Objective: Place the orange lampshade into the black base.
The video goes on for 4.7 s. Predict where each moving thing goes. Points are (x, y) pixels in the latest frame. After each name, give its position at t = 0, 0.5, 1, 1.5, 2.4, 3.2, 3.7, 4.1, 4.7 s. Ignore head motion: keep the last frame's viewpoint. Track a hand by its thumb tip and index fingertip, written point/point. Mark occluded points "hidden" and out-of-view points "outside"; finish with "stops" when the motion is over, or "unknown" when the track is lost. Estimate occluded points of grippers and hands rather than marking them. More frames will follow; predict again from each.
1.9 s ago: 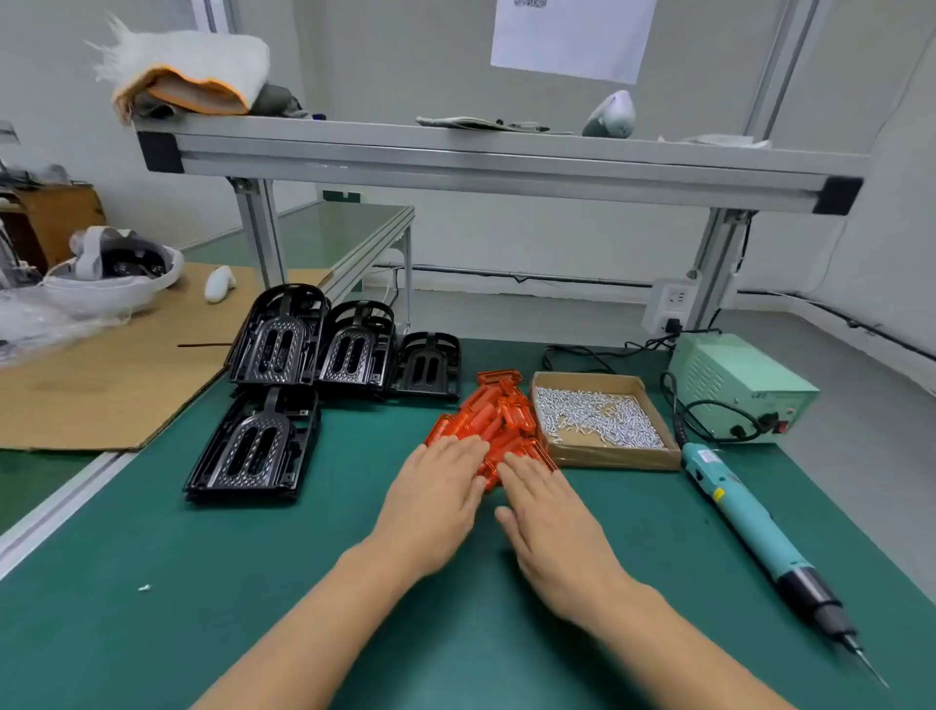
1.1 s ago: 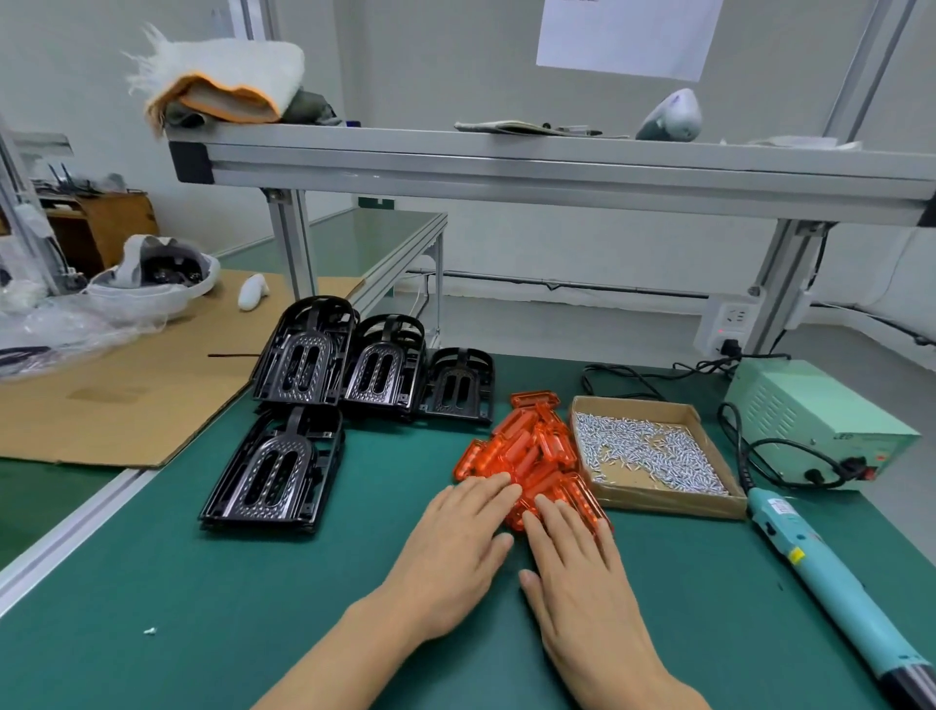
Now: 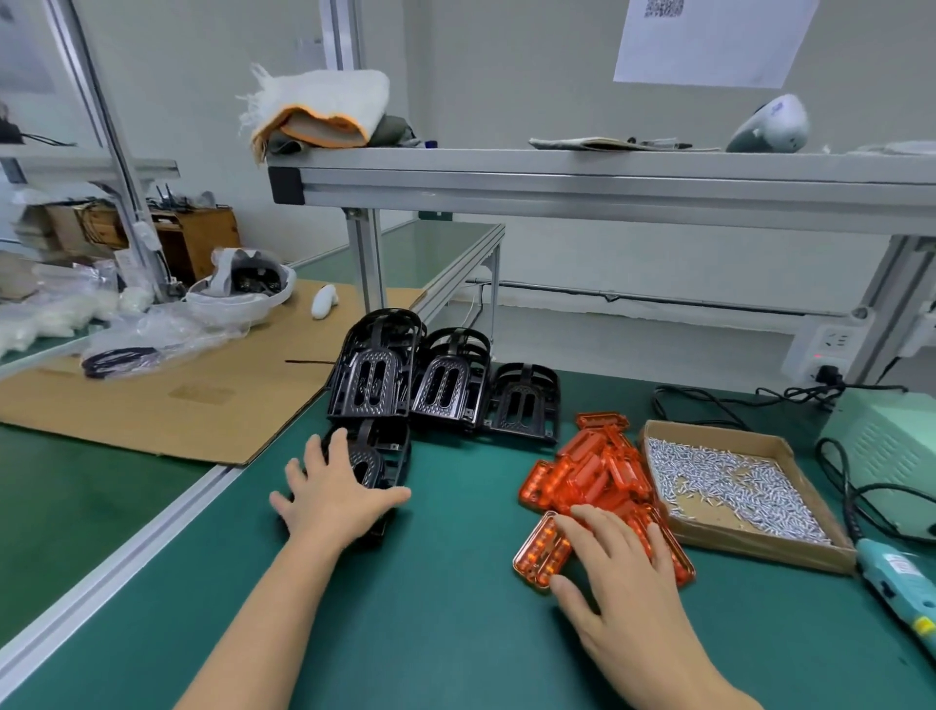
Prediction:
black plastic base: (361, 466) (387, 408) (424, 412) (535, 366) (625, 630) (640, 651) stops
black plastic base: hidden (382, 488) (384, 486) (376, 471) (418, 494) stops
orange lampshade: (667, 549) (667, 549) (667, 549) (667, 549) (667, 549) (680, 524) (686, 542) (686, 543) (685, 571)
left hand: (406, 486)/(336, 425) (414, 511)/(365, 431) (436, 517)/(383, 429) (424, 495)/(374, 431) (584, 564)/(581, 519) (622, 526)/(631, 489) (634, 528)/(681, 517) (658, 541)/(673, 515) (648, 580)/(636, 515)
right hand: (549, 558)/(549, 494) (528, 550)/(528, 484) (445, 421)/(454, 442) (570, 379)/(573, 376) (702, 584)/(698, 583) (690, 533)/(705, 543) (715, 521)/(699, 544) (725, 529)/(706, 539) (703, 550)/(716, 569)

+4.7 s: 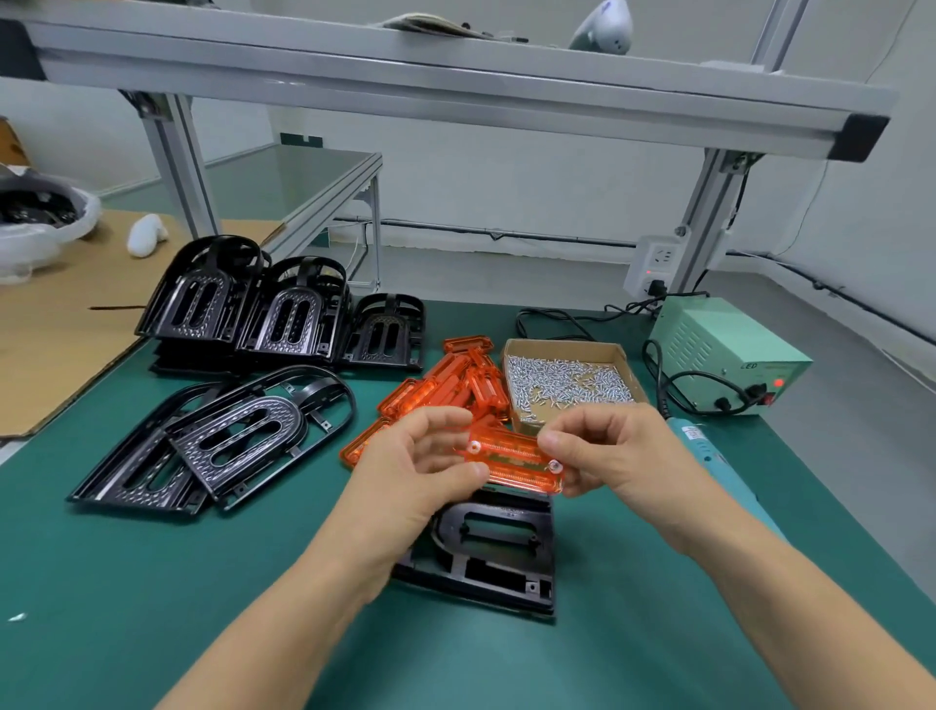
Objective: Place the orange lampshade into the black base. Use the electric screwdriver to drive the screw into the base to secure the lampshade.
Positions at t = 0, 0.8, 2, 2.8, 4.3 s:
black plastic base: (474, 545) (472, 538) (483, 535) (486, 519) (486, 519)
orange lampshade: (513, 461) (498, 532) (504, 530) (516, 512) (516, 512)
teal electric screwdriver: (731, 483) (731, 483) (731, 483) (810, 495) (804, 338)
left hand: (486, 476)/(476, 419) (490, 589)/(498, 465) (502, 594)/(502, 497) (511, 452)/(504, 431) (543, 460)/(549, 439)
right hand: (534, 441)/(542, 455) (510, 497)/(521, 501) (532, 544)/(518, 498) (763, 514)/(758, 491) (777, 297)/(788, 304)

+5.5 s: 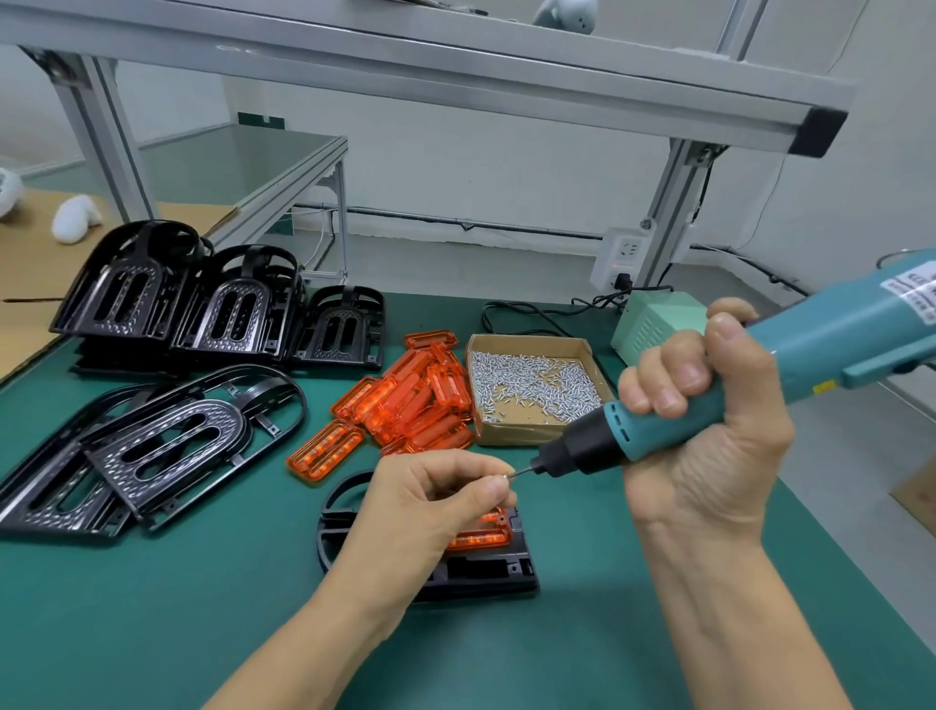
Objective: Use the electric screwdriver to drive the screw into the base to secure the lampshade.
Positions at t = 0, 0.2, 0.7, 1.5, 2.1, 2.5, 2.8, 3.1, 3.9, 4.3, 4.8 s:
teal electric screwdriver: (760, 370) (751, 366) (636, 359) (533, 351) (530, 350) (533, 362) (696, 287) (779, 340) (780, 363) (822, 360) (777, 353)
small silver screw: (512, 474) (511, 480) (513, 510) (505, 514) stops
small silver screw: hidden hidden hidden hidden hidden hidden hidden hidden hidden (543, 386) (498, 461)
left hand: (511, 491)/(522, 473) (499, 507)/(489, 434) (505, 596)/(524, 520) (504, 592)/(523, 519) (502, 593)/(522, 519) (500, 592)/(520, 519) (501, 592)/(520, 521) (524, 461)/(520, 449) (501, 393)/(501, 399) (544, 385)/(548, 396) (493, 473)/(503, 460)
right hand: (702, 327)/(717, 320) (694, 327)/(709, 327) (563, 354)/(578, 347) (479, 376)/(482, 359) (477, 376)/(497, 357) (473, 405)/(492, 392) (602, 304)/(624, 280) (681, 326)/(710, 320) (676, 354)/(702, 346) (715, 343)/(743, 340) (710, 311)/(734, 311)

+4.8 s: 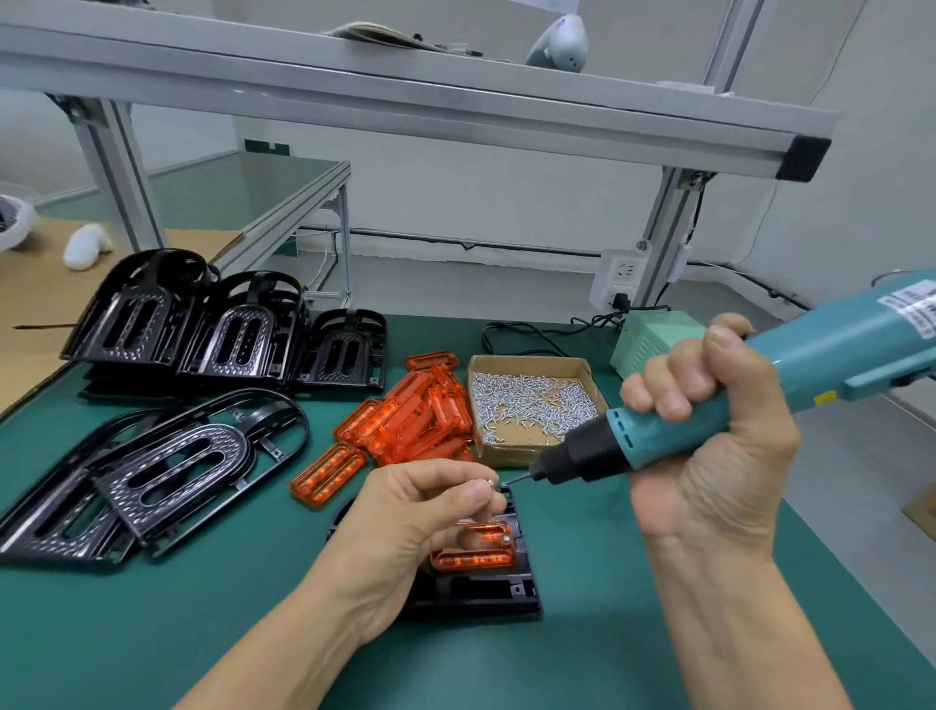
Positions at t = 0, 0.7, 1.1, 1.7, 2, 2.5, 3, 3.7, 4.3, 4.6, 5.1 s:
black plastic base: (443, 556) (443, 556) (443, 556) (446, 553) (453, 555) (456, 556) (454, 556) (453, 554) (453, 550) (471, 560) (467, 558)
teal electric screwdriver: (760, 381) (739, 387) (739, 388) (653, 387) (536, 387) (493, 381) (385, 384) (443, 381) (485, 390) (497, 398) (746, 349)
small silver screw: (497, 485) (499, 492) (506, 492) (475, 523) (448, 529) (437, 534) (432, 544) (435, 541) (435, 540) (453, 550) (453, 550)
left hand: (492, 496)/(503, 483) (492, 510)/(503, 504) (498, 511)/(508, 503) (445, 618)/(426, 454) (446, 624)/(426, 463) (445, 623)/(428, 465) (442, 622)/(425, 479) (443, 613)/(422, 459) (440, 620)/(420, 477) (456, 634)/(447, 497) (451, 642)/(450, 477)
right hand: (699, 338)/(722, 337) (683, 341)/(705, 340) (669, 351)/(687, 338) (578, 373)/(593, 360) (475, 385)/(494, 372) (446, 391)/(455, 382) (357, 431)/(359, 415) (401, 416)/(421, 413) (431, 409)/(446, 375) (438, 416)/(459, 399) (690, 303)/(713, 319)

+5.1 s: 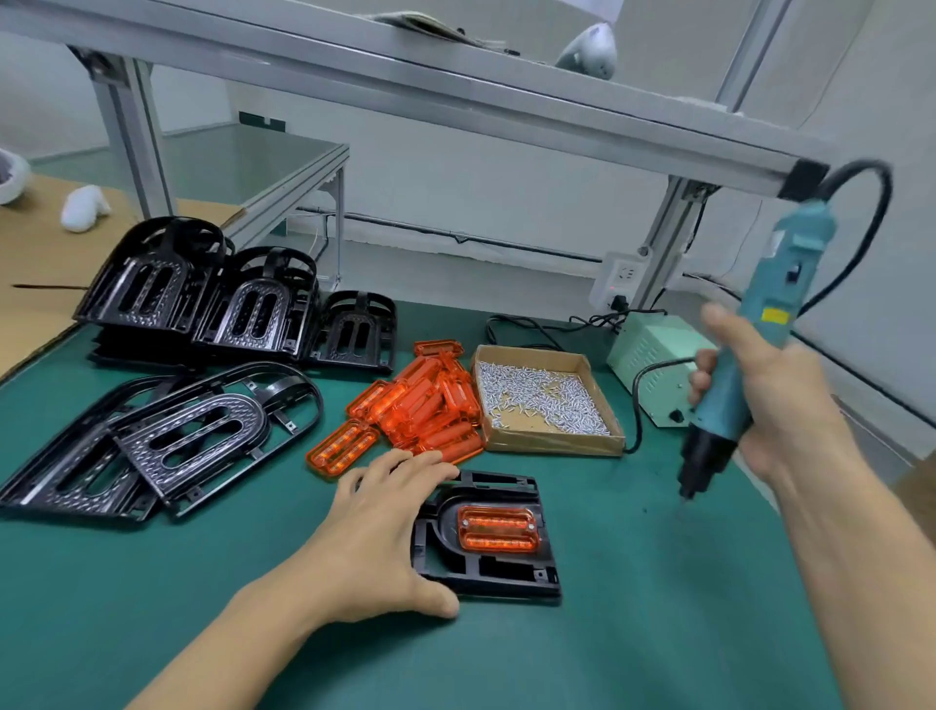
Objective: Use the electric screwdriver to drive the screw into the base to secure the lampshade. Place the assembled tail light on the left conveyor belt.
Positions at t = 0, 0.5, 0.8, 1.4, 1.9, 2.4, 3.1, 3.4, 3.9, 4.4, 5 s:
black plastic base: (471, 534) (472, 533) (473, 533) (479, 501) (498, 493) (484, 408) (439, 389) (390, 380) (263, 371) (113, 383) outside
orange lampshade: (497, 528) (497, 528) (497, 528) (503, 501) (520, 496) (492, 435) (449, 418) (401, 404) (284, 394) (135, 407) outside
teal electric screwdriver: (753, 348) (710, 504) (696, 495) (700, 495) (712, 495) stops
small silver screw: (531, 527) (531, 527) (531, 527) (536, 502) (556, 508) (503, 470) (459, 453) (415, 437) (306, 423) (166, 432) hidden
small silver screw: (465, 523) (465, 523) (465, 523) (473, 495) (487, 473) (482, 389) (437, 370) (384, 362) (258, 357) (99, 373) hidden
left hand: (465, 606)/(464, 456) (459, 600)/(457, 445) (458, 603)/(461, 444) (451, 575)/(480, 417) (442, 548)/(503, 388) (478, 436)/(472, 377) (426, 404)/(441, 352) (368, 395)/(391, 364) (235, 390)/(259, 355) (73, 396)/(24, 326) outside
right hand: (703, 305)/(722, 321) (664, 472)/(699, 486) (651, 468)/(688, 471) (665, 459)/(700, 459) (545, 436)/(514, 432) (551, 425)/(531, 404) (510, 405)/(487, 366) (458, 375)/(436, 335) (330, 349)/(315, 318) (186, 365)/(155, 342) outside

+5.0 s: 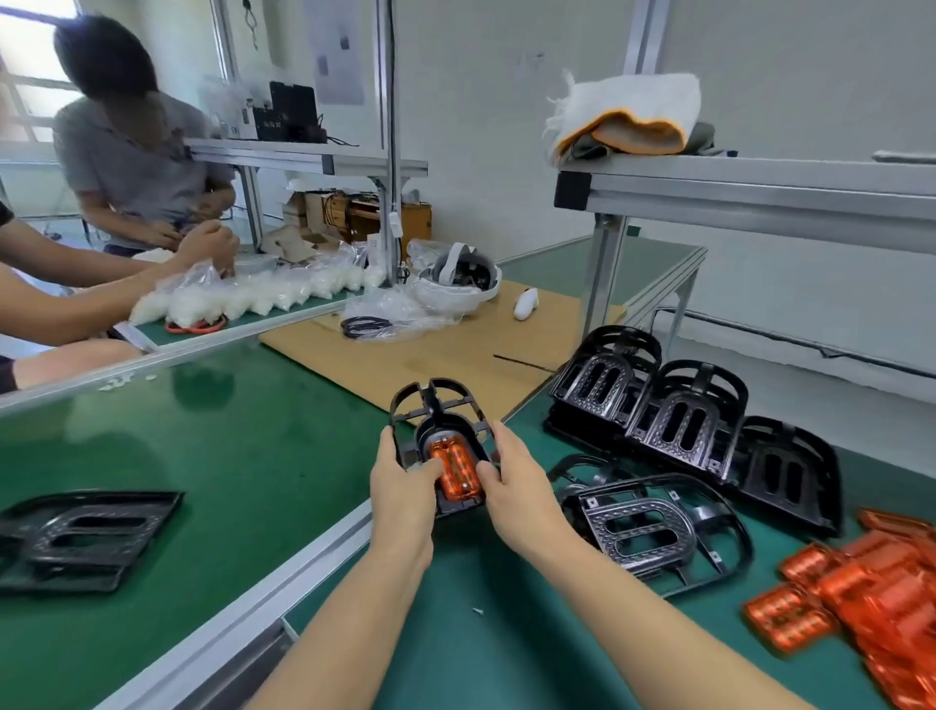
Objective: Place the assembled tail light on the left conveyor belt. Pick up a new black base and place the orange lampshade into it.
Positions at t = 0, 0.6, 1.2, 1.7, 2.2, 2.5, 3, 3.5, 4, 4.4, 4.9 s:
black plastic base: (446, 447) (365, 427) (361, 429) (367, 424) (363, 434) (363, 434) (363, 434) (363, 434) (363, 434) hidden hidden
black plastic base: (652, 533) (652, 533) (652, 533) (652, 533) (652, 533) (652, 533) (739, 570) (859, 567) outside outside outside
orange lampshade: (453, 467) (375, 441) (374, 439) (382, 438) (374, 441) (374, 441) (374, 441) (374, 441) hidden hidden hidden
left hand: (438, 459)/(394, 421) (345, 443)/(304, 419) (350, 445)/(307, 427) (354, 430)/(322, 408) (604, 461)/(590, 412) (642, 488)/(626, 440) (635, 474)/(633, 444) (656, 460)/(660, 439) outside (886, 604)/outside (869, 692)/(867, 645)
right hand: (483, 455)/(485, 417) (406, 458)/(395, 420) (393, 466)/(390, 416) (441, 468)/(433, 411) (631, 547)/(643, 482) (690, 592)/(705, 527) (684, 608)/(690, 543) (799, 595)/(814, 521) outside outside outside

